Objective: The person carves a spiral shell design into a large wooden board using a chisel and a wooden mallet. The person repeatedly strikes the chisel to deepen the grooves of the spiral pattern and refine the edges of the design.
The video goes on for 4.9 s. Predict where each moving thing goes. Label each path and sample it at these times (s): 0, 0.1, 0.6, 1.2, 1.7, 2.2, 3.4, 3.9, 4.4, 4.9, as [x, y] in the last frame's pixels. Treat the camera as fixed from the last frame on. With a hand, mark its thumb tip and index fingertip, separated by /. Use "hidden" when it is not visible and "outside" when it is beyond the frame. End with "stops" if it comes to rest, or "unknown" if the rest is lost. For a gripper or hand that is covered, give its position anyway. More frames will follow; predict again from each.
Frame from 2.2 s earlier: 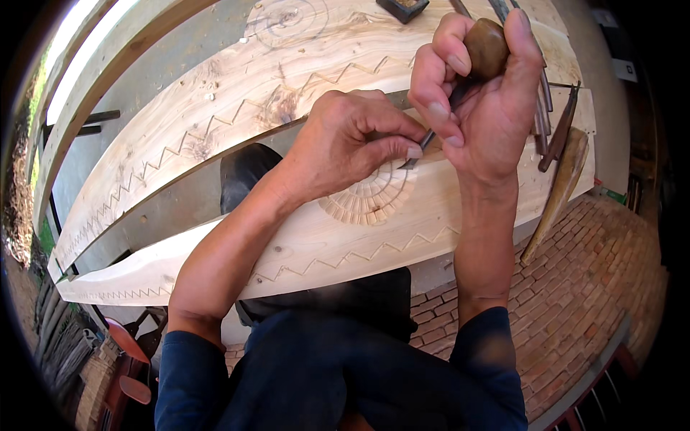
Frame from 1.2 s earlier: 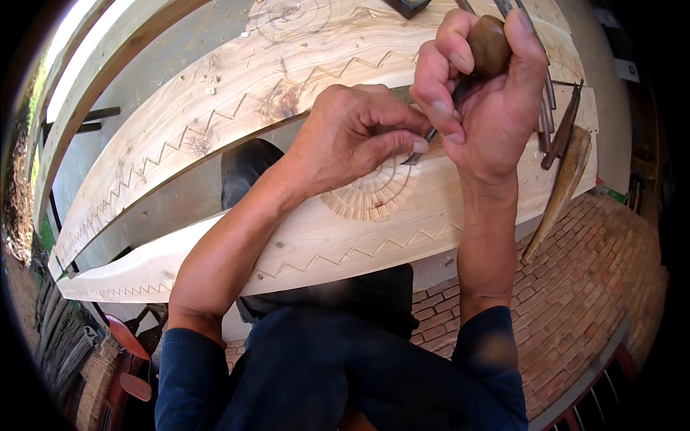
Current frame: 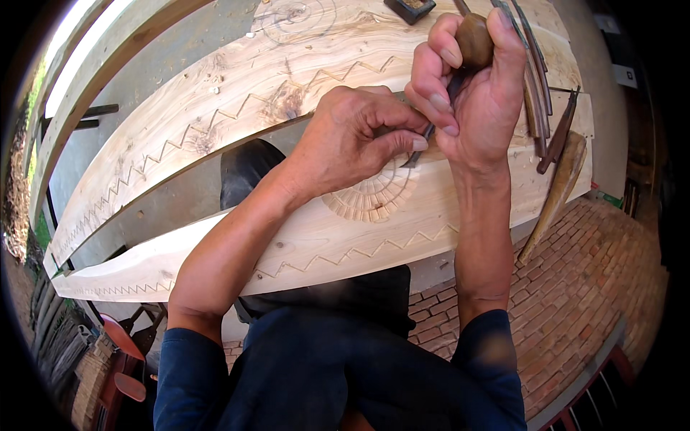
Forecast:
fishtail chisel with round wooden handle: [454, 86] [457, 87] [448, 85] [499, 100] [518, 132] [396, 261] [489, 160] [484, 162] stops
left hand: [407, 144]/[425, 128] [409, 144]/[426, 128] [412, 140]/[422, 126] [411, 124]/[422, 114] [404, 150]/[415, 126] [384, 251]/[411, 219] [427, 285]/[444, 224] [425, 278]/[440, 219] stops
right hand: [513, 6]/[459, 53] [510, 12]/[456, 58] [495, 10]/[448, 56] [555, 48]/[514, 71] [596, 104]/[533, 123] [323, 372]/[365, 323] [588, 127]/[533, 136] [582, 121]/[528, 138] [582, 122]/[531, 139] [587, 132]/[530, 146]

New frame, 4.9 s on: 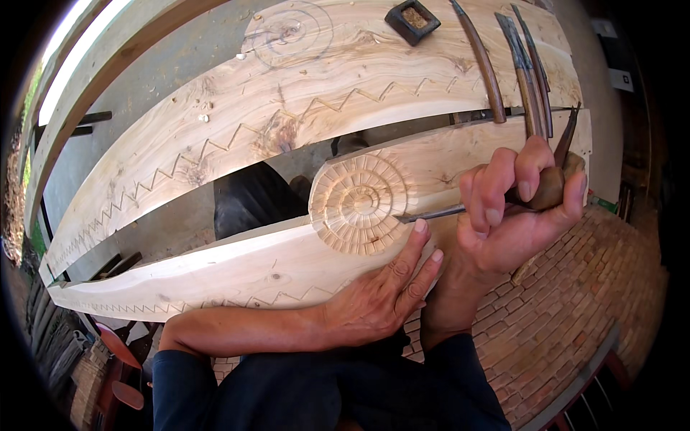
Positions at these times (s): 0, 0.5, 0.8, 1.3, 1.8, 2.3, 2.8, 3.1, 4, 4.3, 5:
fishtail chisel with round wooden handle: [482, 203] [480, 202] [477, 201] [470, 193] [490, 204] [483, 205] [481, 216] [480, 214] [496, 204] [493, 184] [472, 172]
left hand: [419, 301]/[436, 249] [418, 300]/[435, 249] [421, 299]/[436, 248] [415, 296]/[433, 247] [416, 305]/[436, 273] [419, 296]/[436, 249] [420, 296]/[437, 252] [418, 296]/[437, 253] [408, 323]/[430, 310] [409, 307]/[429, 274] [415, 289]/[429, 238]
right hand: [590, 173]/[531, 188] [590, 174]/[528, 188] [588, 170]/[524, 186] [578, 148]/[494, 177] [599, 175]/[535, 188] [594, 173]/[528, 190] [594, 199]/[527, 206] [598, 195]/[519, 202] [608, 189]/[551, 196] [599, 127]/[545, 157] unknown

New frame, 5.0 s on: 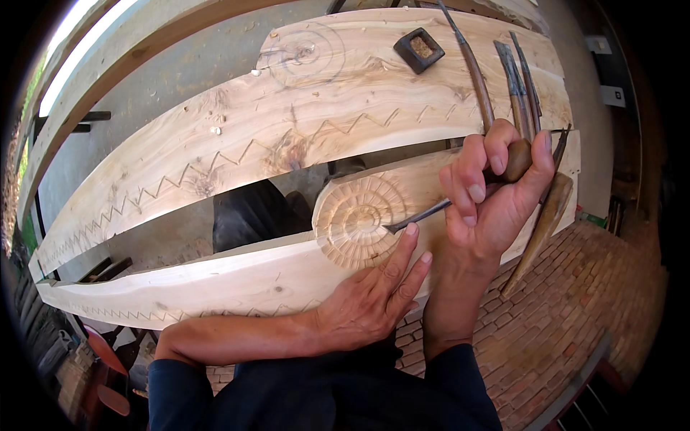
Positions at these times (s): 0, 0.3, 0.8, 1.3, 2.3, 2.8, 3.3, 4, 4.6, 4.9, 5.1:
fishtail chisel with round wooden handle: [466, 193] [462, 193] [467, 187] [460, 175] [474, 186] [474, 199] [467, 202] [467, 205] [463, 202] [477, 201] [477, 222]
left hand: [410, 303]/[425, 255] [407, 302]/[421, 255] [409, 301]/[422, 253] [404, 317]/[425, 300] [401, 314]/[422, 301] [405, 309]/[424, 293] [405, 296]/[422, 257] [405, 296]/[425, 257] [408, 294]/[425, 256] [405, 314]/[433, 295] [407, 300]/[426, 270]

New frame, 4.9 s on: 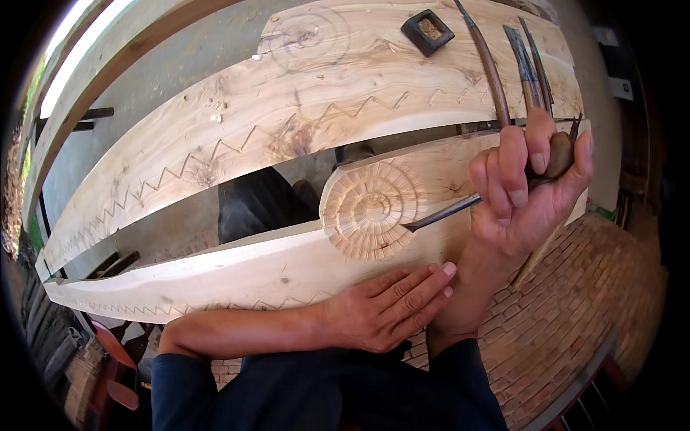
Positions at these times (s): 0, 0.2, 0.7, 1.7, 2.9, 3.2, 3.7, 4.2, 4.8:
fishtail chisel with round wooden handle: [494, 191] [493, 213] [480, 213] [475, 209] [479, 211] [476, 210] [491, 215] [479, 233] [475, 228]
left hand: [416, 307]/[444, 289] [417, 293]/[438, 262] [416, 289]/[433, 253] [414, 291]/[432, 253] [416, 289]/[435, 252] [420, 296]/[440, 267] [416, 302]/[434, 280] [413, 292]/[428, 259] unknown
right hand: [592, 131]/[540, 164] [599, 180]/[541, 196] [589, 186]/[530, 201] [588, 172]/[521, 196] [583, 174]/[517, 197] [586, 171]/[520, 193] [591, 189]/[541, 200] [577, 219]/[528, 228] [573, 209]/[525, 220]

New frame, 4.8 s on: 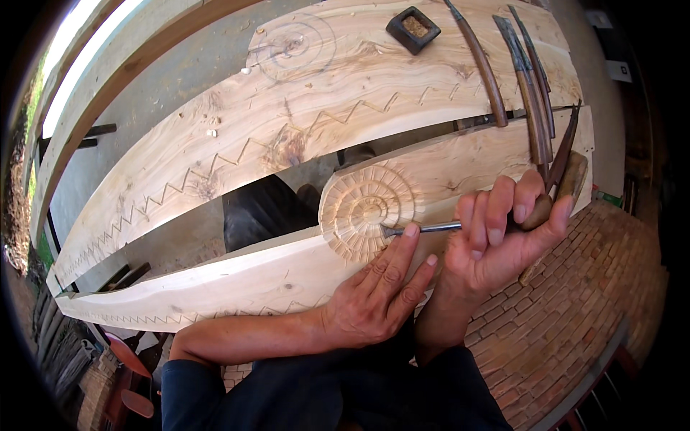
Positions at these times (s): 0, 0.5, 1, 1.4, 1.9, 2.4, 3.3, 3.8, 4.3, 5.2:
fishtail chisel with round wooden handle: [472, 224] [464, 213] [464, 215] [462, 215] [464, 244] [480, 252] [470, 232] [467, 240] [470, 265] [500, 15]
right hand: [573, 199]/[523, 213] [569, 168]/[516, 194] [569, 167]/[514, 198] [568, 166]/[513, 198] [568, 245]/[515, 243] [590, 267]/[535, 260] [582, 219]/[518, 225] [572, 231]/[514, 238] [574, 262]/[529, 266] unknown

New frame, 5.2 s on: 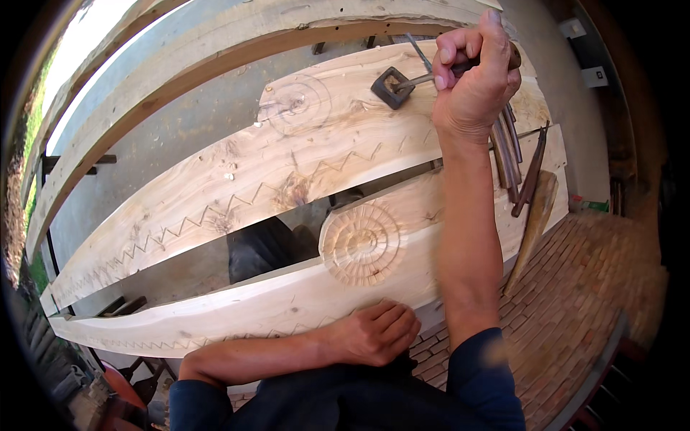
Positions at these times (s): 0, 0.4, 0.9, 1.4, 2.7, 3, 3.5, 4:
fishtail chisel with round wooden handle: [455, 70] [442, 152] [421, 160] [419, 165] [418, 175] [409, 169] [420, 149] [397, 157]
left hand: [399, 333]/[414, 321] [403, 322]/[415, 312] [392, 216]/[394, 199] [395, 217]/[394, 207] [397, 226]/[390, 215] [389, 222]/[389, 213] [394, 221]/[393, 203] [391, 219]/[383, 207]
right hand: [497, 16]/[466, 51] [514, 69]/[425, 97] [446, 80]/[412, 124] [445, 87]/[420, 137] [451, 97]/[420, 149] [428, 89]/[401, 144] [444, 67]/[418, 123] [411, 64]/[385, 134]

